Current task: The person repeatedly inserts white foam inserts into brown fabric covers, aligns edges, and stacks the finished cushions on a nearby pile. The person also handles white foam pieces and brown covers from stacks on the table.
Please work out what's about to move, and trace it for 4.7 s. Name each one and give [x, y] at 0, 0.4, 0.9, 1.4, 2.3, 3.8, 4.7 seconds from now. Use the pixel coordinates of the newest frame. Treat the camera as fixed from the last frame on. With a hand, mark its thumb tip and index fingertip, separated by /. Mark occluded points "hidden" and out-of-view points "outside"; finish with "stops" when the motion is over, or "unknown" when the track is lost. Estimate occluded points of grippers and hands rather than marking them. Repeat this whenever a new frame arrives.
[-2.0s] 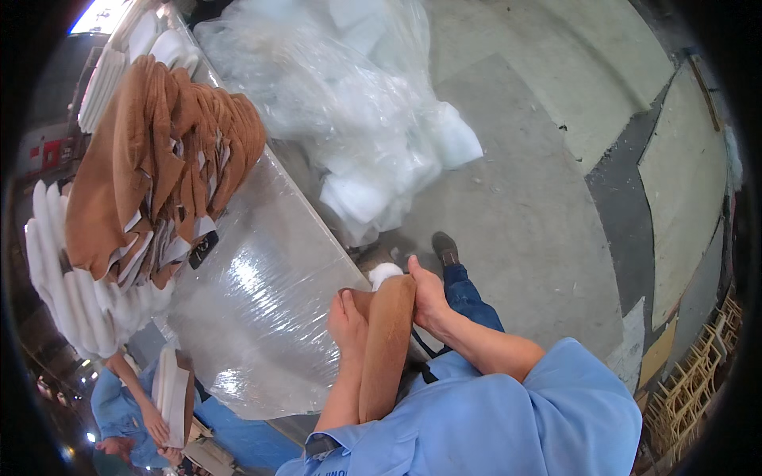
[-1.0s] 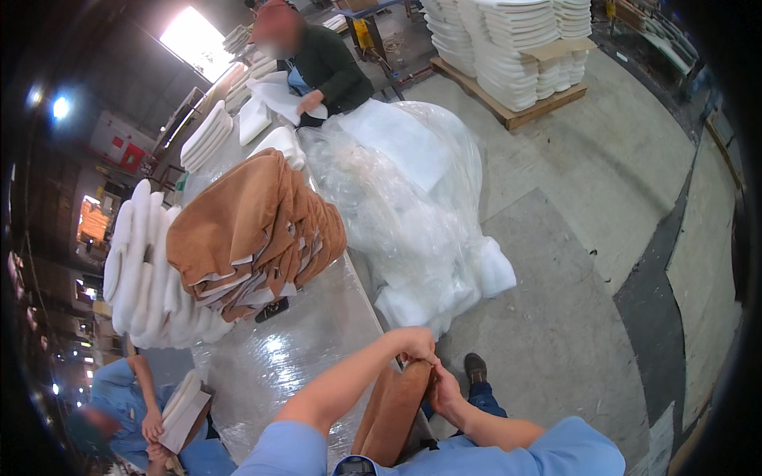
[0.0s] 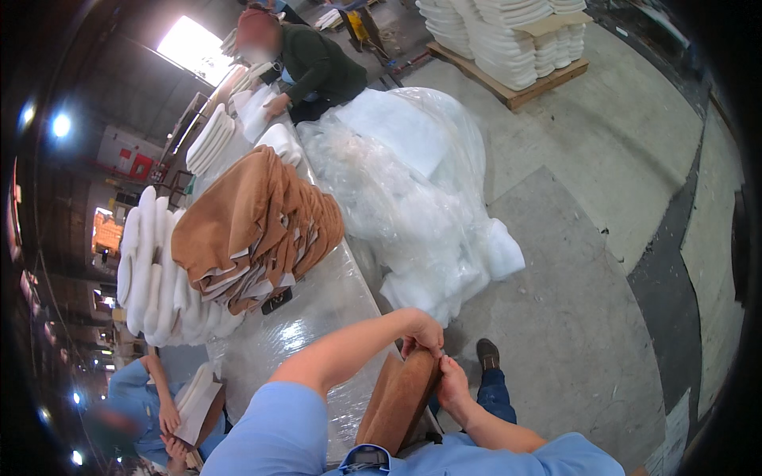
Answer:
brown fabric-covered foam cushion: [400, 399] [402, 402] [432, 412] [448, 416] [418, 411] [416, 405] [419, 422]
left hand: [441, 359]/[429, 358] [444, 348]/[436, 355] [435, 340]/[429, 353] [468, 344]/[462, 354] [441, 358]/[434, 370] [414, 342]/[429, 344] [398, 401]/[387, 390]
right hand: [444, 354]/[432, 355] [442, 345]/[425, 352] [440, 343]/[433, 356] [459, 360]/[451, 362] [441, 354]/[438, 364] [463, 341]/[443, 362] [414, 372]/[414, 356]

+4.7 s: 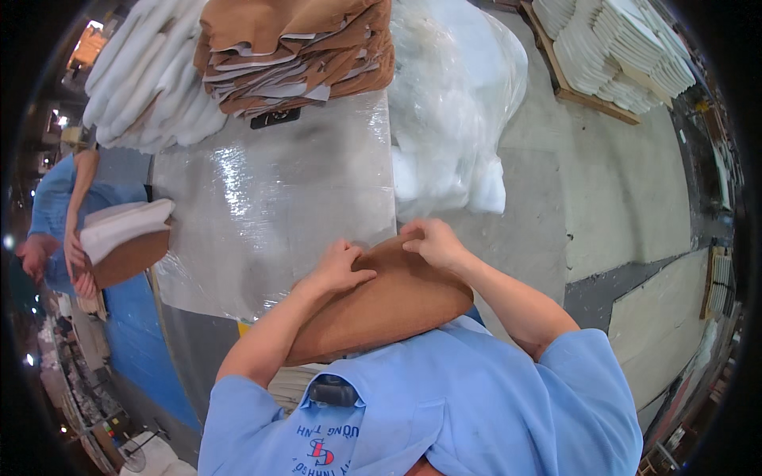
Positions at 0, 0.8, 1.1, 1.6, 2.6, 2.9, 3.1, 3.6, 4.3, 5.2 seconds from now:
brown fabric-covered foam cushion: [383, 303] [386, 307] [378, 296] [380, 296] [344, 289] [338, 290] [332, 274] [314, 242] [334, 254] [375, 282]
left hand: [369, 272]/[359, 256] [369, 252]/[362, 252] [341, 267]/[330, 271] [333, 262]/[325, 270] [238, 316]/[270, 309] [237, 298]/[268, 295] [235, 253]/[262, 249] [263, 217]/[271, 192] [325, 229]/[328, 216] [374, 252]/[377, 253]
right hand: [403, 247]/[405, 231] [400, 240]/[406, 244] [394, 238]/[404, 241] [396, 238]/[405, 238] [426, 293]/[408, 257] [416, 306]/[405, 259] [387, 304]/[383, 258] [329, 287]/[342, 236] [360, 205]/[333, 204] [403, 276]/[402, 261]

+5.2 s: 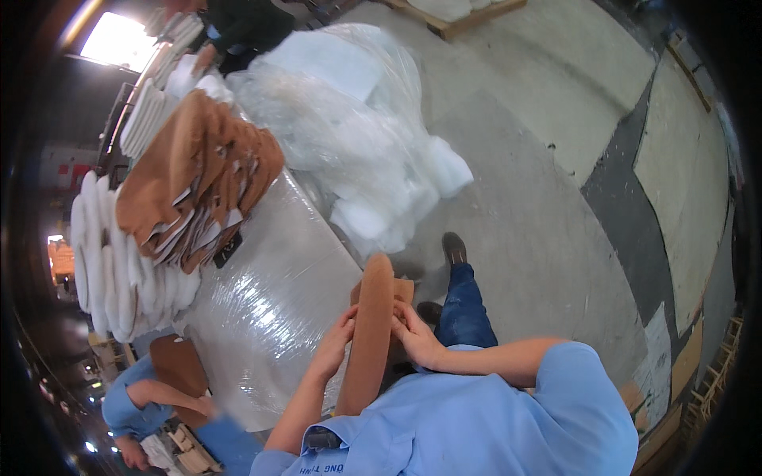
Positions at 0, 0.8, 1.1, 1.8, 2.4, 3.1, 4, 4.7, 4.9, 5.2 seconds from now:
brown fabric-covered foam cushion: [373, 333] [378, 334] [384, 335] [391, 337] [408, 341] [424, 349] [416, 343] [396, 335] [390, 338] [399, 343]
left hand: [352, 312]/[363, 306] [371, 288]/[371, 278] [373, 307]/[370, 302] [362, 296]/[362, 295] [398, 284]/[399, 294] [421, 283]/[416, 293] [438, 239]/[448, 234] [392, 276]/[393, 276] [407, 288]/[398, 296] [416, 288]/[406, 294]
right hand: [391, 314]/[387, 299] [384, 283]/[378, 293] [388, 275]/[382, 279] [375, 257]/[376, 274] [395, 277]/[396, 286] [426, 297]/[421, 305] [462, 252]/[443, 253] [453, 271]/[435, 281] [421, 285]/[411, 305] [422, 289]/[416, 302]

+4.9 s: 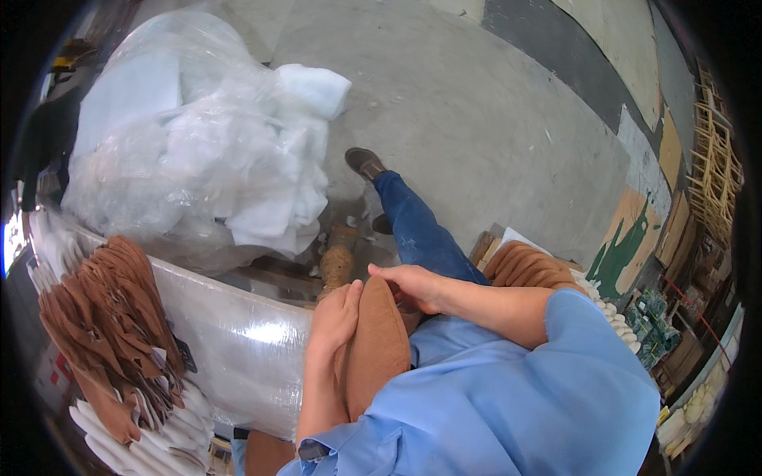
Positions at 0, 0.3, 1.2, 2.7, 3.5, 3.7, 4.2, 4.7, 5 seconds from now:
brown fabric-covered foam cushion: [375, 345] [387, 341] [366, 336] [357, 347] [229, 441] outside [354, 378] [365, 330] [346, 342]
left hand: [354, 284]/[353, 290] [364, 273]/[359, 282] [319, 360]/[324, 357] [341, 393]/[342, 379] [292, 464]/[269, 446] outside/[278, 461] [387, 410]/[355, 385] [329, 348]/[318, 346] [311, 354]/[315, 357]
right hand: [368, 265]/[372, 292] [372, 267]/[375, 282] [302, 302]/[297, 288] [326, 339]/[310, 306] [320, 414]/[279, 346] [341, 380]/[311, 336] [293, 345]/[284, 316] [303, 326]/[298, 311] [278, 332]/[277, 323]

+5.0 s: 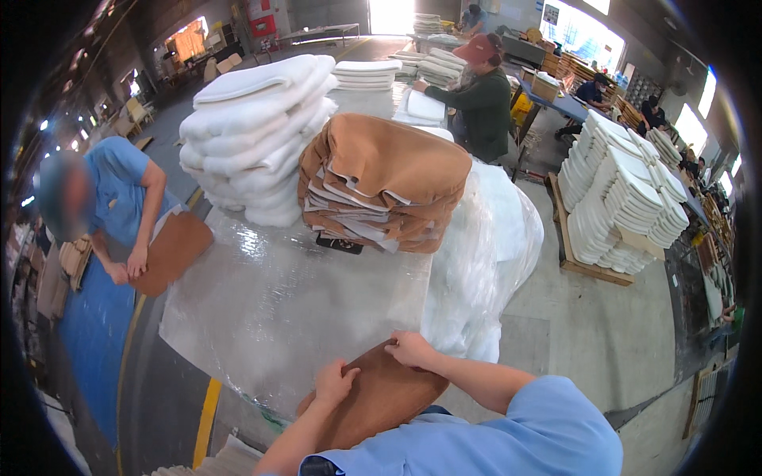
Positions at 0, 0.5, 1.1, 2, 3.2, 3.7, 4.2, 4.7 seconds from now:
brown fabric-covered foam cushion: [377, 396] [369, 401] [369, 396] [376, 410] [369, 408] [375, 413] [379, 407] [360, 401]
left hand: [361, 369]/[348, 369] [330, 385]/[325, 393] [335, 381]/[329, 386] [348, 370]/[349, 368] [282, 423]/[275, 422] [310, 439]/[299, 444] [312, 419]/[301, 425] [274, 413]/[290, 409]
right hand: [388, 348]/[391, 347] [378, 344]/[378, 353] [369, 348]/[375, 351] [362, 359]/[370, 362] [403, 328]/[414, 323] [400, 371]/[418, 371] [395, 365]/[417, 374] [417, 348]/[406, 355]

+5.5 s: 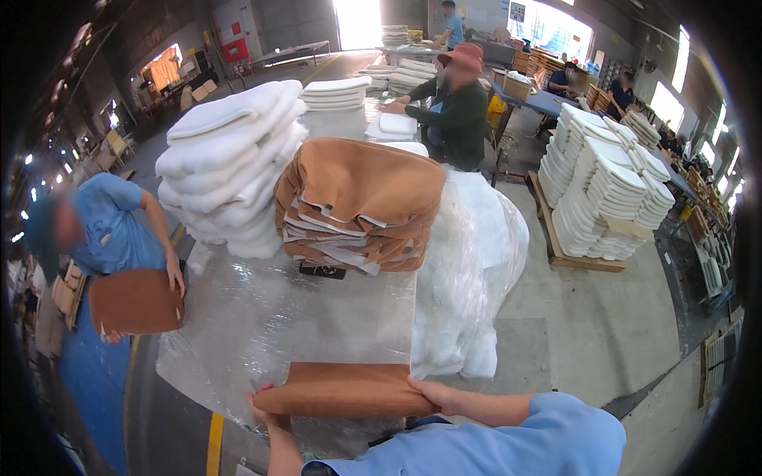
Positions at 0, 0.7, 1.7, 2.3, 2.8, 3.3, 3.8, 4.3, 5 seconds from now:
brown fabric-covered foam cushion: [346, 392] [348, 359] [348, 375] [337, 392] [333, 401] [347, 370] [345, 372] stops
left hand: [242, 384]/[268, 377] [261, 293]/[285, 285] [302, 336]/[309, 326] [285, 374]/[298, 362] [309, 413]/[303, 408] [318, 371]/[331, 358] [337, 364]/[321, 346] [334, 372]/[311, 352] [293, 334]/[276, 316]
right hand: [409, 376]/[406, 392] [395, 392]/[378, 410] [316, 328]/[307, 326] [307, 341]/[308, 333] [352, 371]/[353, 367] [344, 394]/[345, 367] [348, 370]/[340, 353] [311, 312]/[315, 295] [301, 315]/[301, 301]

